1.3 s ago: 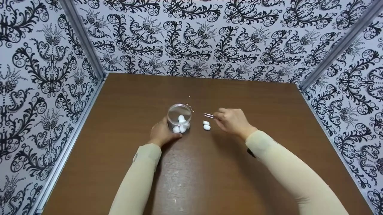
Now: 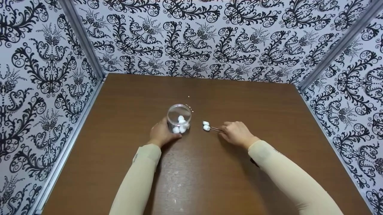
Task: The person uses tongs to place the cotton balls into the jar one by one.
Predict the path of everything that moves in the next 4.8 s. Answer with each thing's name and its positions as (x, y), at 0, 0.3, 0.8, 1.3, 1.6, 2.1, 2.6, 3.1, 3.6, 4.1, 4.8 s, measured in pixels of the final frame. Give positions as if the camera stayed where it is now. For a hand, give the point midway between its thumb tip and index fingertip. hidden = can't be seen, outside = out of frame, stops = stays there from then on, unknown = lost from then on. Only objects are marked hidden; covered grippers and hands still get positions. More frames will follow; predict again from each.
small metal tongs: (215, 129) (215, 129) (215, 130) (221, 129) (222, 129) (217, 118) (194, 112) (190, 116) (205, 113) (217, 126) (218, 129)
white cotton ball: (206, 128) (206, 128) (207, 129) (212, 128) (213, 128) (208, 118) (184, 112) (183, 119) hidden hidden hidden
white cotton ball: (206, 123) (206, 123) (206, 123) (206, 123) (206, 123) (206, 123) (206, 123) (206, 123) (206, 123) (206, 123) (212, 130)
right hand: (221, 133) (220, 133) (222, 133) (228, 133) (229, 132) (224, 122) (202, 116) (199, 119) (211, 117) (225, 130) (225, 134)

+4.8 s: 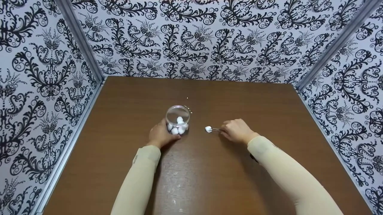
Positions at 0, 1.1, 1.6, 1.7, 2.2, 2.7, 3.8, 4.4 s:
small metal tongs: (217, 130) (219, 124) (208, 112) (203, 111) (190, 115) (192, 114) (213, 127) (211, 127)
white cotton ball: (208, 129) (211, 124) (200, 111) (194, 110) (181, 114) hidden hidden hidden
right hand: (224, 134) (226, 128) (215, 115) (211, 114) (198, 118) (200, 118) (220, 132) (218, 133)

